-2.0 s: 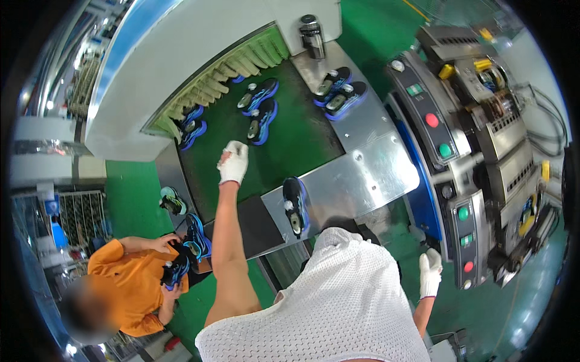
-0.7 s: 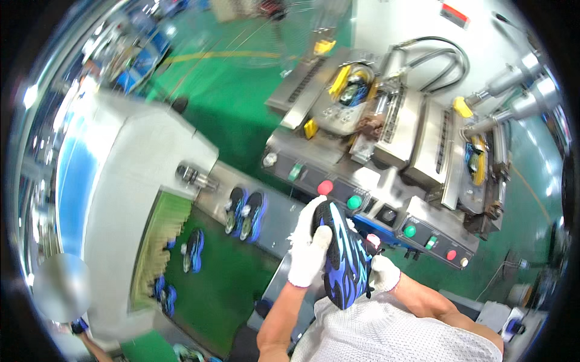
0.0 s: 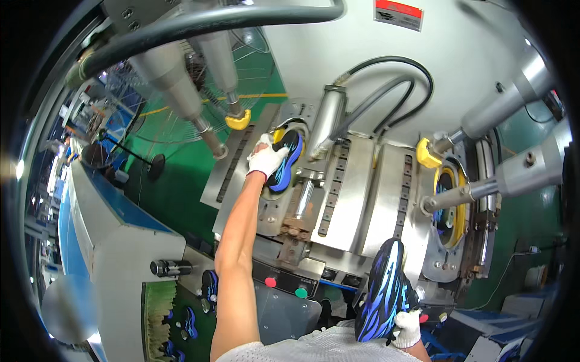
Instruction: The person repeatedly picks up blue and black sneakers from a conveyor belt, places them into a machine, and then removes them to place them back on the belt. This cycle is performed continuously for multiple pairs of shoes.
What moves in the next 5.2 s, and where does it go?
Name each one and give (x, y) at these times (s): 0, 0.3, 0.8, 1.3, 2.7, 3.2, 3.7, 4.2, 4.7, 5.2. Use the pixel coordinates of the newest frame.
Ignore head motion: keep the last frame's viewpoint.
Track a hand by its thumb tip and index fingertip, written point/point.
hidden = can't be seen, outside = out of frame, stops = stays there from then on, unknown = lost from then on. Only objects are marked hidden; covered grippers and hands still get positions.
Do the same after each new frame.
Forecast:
black and blue sneaker: (382, 291) (332, 259) (296, 162) (303, 124) hidden hidden (249, 245) hidden hidden hidden
black and blue sneaker: (284, 161) (235, 200) (249, 337) (265, 348) outside stops
black and blue sneaker: outside outside outside outside (182, 361) (217, 360) (324, 361) (450, 344) (468, 304) (456, 176)
black and blue sneaker: (444, 204) (444, 204) (444, 204) (444, 204) (444, 204) (444, 204) (444, 204) (445, 207) (448, 220) (299, 338)
left hand: (285, 154)/(267, 142) (238, 204)/(218, 188) (260, 338)/(247, 336) (275, 343)/(261, 348) outside (205, 358)/(208, 356) (318, 358)/(316, 346) (453, 217)/(437, 200) (446, 227)/(434, 209) (299, 351)/(277, 341)
right hand: (390, 321)/(390, 297) (352, 268)/(353, 255) (300, 148)/(304, 143) (306, 118)/(308, 116) (340, 321)/(340, 299) outside/(267, 343) outside/(336, 347) outside/(446, 340) (464, 323)/(470, 309) (434, 181)/(437, 177)

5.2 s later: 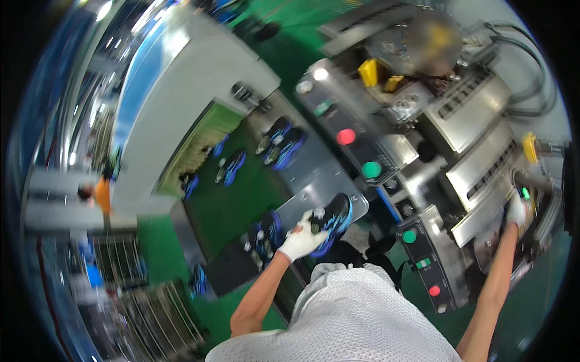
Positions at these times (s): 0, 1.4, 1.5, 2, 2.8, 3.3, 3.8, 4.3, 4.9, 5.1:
black and blue sneaker: (272, 232) (278, 233) (287, 226) (364, 282) outside hidden hidden hidden hidden hidden
black and blue sneaker: (331, 224) (306, 213) (313, 214) (385, 304) outside outside hidden hidden hidden hidden
black and blue sneaker: (230, 167) (230, 167) (230, 167) (230, 167) (230, 167) (230, 167) (230, 167) (250, 188) (287, 225) (317, 216)
left hand: (321, 238)/(307, 217) (288, 242)/(273, 237) (293, 235)/(280, 230) (354, 293)/(357, 262) outside (382, 306)/(387, 296) (247, 184)/(245, 182) (253, 194)/(246, 186) (275, 212)/(279, 196) (311, 184)/(317, 166)
right hand: (508, 185)/(511, 186) (306, 230)/(323, 214) (308, 233)/(326, 221) (365, 313)/(378, 311) outside (389, 343)/(401, 337) (385, 303)/(391, 301) (380, 280)/(392, 274) (300, 227)/(287, 225) (339, 225)/(331, 203)

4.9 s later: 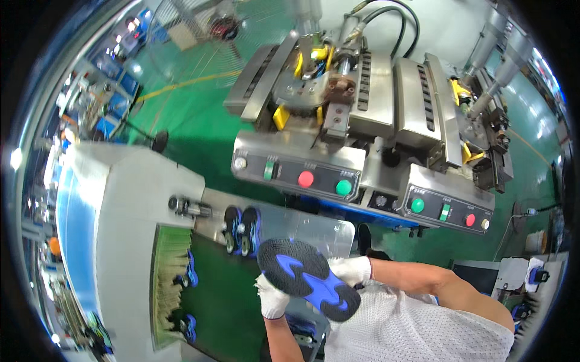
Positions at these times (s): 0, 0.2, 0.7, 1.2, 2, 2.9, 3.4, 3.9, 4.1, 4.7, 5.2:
black and blue sneaker: (317, 63) (317, 63) (317, 63) (315, 82) (273, 209) (306, 288) (294, 310) stops
black and blue sneaker: (308, 279) (337, 246) (424, 145) (423, 160) (298, 87) (318, 94) (307, 90) (307, 90) hidden hidden hidden
black and blue sneaker: (186, 327) (186, 327) (186, 327) (186, 327) (186, 327) (186, 327) (186, 327) (186, 327) (186, 327) (208, 320) (333, 270)
left hand: (291, 275)/(282, 259) (307, 227)/(301, 210) (315, 133)/(312, 115) (313, 97)/(299, 80) (276, 227)/(256, 215) (317, 286)/(301, 291) (304, 302)/(293, 310) (252, 319)/(242, 318) (207, 334)/(198, 340) (212, 323)/(210, 323) (353, 262)/(349, 245)
right hand: (323, 270)/(307, 279) (359, 237)/(333, 231) (436, 171)/(404, 147) (433, 185)/(409, 163) (299, 82)/(303, 82) (311, 94)/(316, 91) (311, 148)/(303, 119) (353, 202)/(340, 175) (373, 225)/(362, 199) (349, 272)/(351, 248) (346, 273)/(352, 254)

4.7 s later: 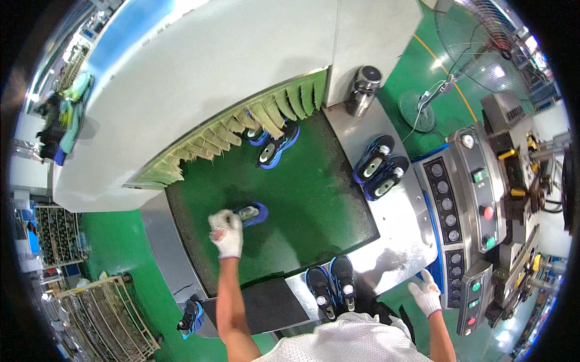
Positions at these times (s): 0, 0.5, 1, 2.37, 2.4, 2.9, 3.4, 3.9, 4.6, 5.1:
black and blue sneaker: (343, 282) (343, 282) (343, 282) (343, 282) (343, 282) (343, 282) (340, 278) (379, 261) outside outside
black and blue sneaker: (531, 272) (531, 272) (531, 272) (391, 269) (381, 268) (362, 258) (375, 267) (397, 273) outside outside
black and blue sneaker: (245, 215) (464, 291) (494, 340) (510, 263) (511, 264) (520, 269) stops
left hand: (235, 217)/(231, 214) (468, 298)/(477, 284) (516, 286)/(524, 271) (392, 272)/(377, 253) (386, 268)/(369, 251) (369, 269)/(348, 262) (351, 294)/(330, 279) (378, 278)/(378, 254) outside outside
right hand: (410, 288)/(425, 272) (440, 296)/(446, 284) (483, 345)/(485, 330) (514, 252)/(509, 257) (514, 254)/(509, 259) (483, 278)/(501, 268) (386, 291)/(404, 265) (393, 284)/(395, 285) outside outside

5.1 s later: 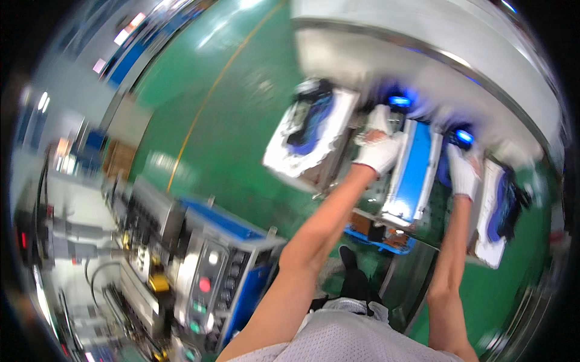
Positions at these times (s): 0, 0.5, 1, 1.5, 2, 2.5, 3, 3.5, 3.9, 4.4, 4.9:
black and blue sneaker: hidden hidden hidden hidden (129, 327) (129, 327) (141, 312) (143, 347) outside outside outside
black and blue sneaker: outside outside outside outside outside (145, 346) (147, 328) (146, 332) (145, 296) (140, 281) (134, 298)
left hand: (400, 138)/(385, 113) (254, 353)/(254, 353) outside outside outside (157, 345)/(148, 342) (151, 313)/(138, 311) (149, 348)/(141, 350) outside outside outside
right hand: (453, 149)/(472, 144) (300, 265)/(297, 254) (288, 297)/(286, 283) (267, 323)/(264, 311) outside (155, 340)/(157, 339) (159, 334)/(162, 322) (156, 331)/(157, 324) (142, 292)/(142, 287) (142, 288)/(142, 287) (214, 329)/(190, 328)

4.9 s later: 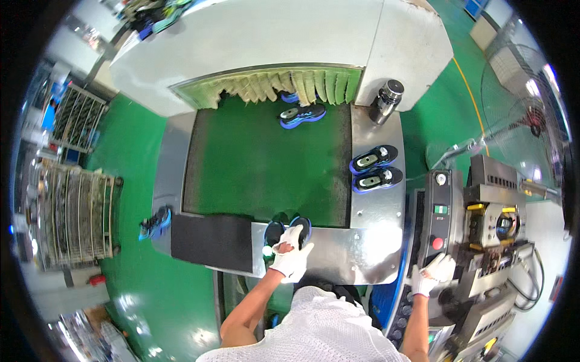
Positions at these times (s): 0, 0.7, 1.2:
black and blue sneaker: (302, 116) (313, 128) (356, 259)
left hand: (308, 245)/(300, 226) (316, 132)/(312, 122) (351, 256)/(354, 245)
right hand: (417, 265)/(447, 253) (351, 318)/(371, 320) (367, 297)/(359, 283)

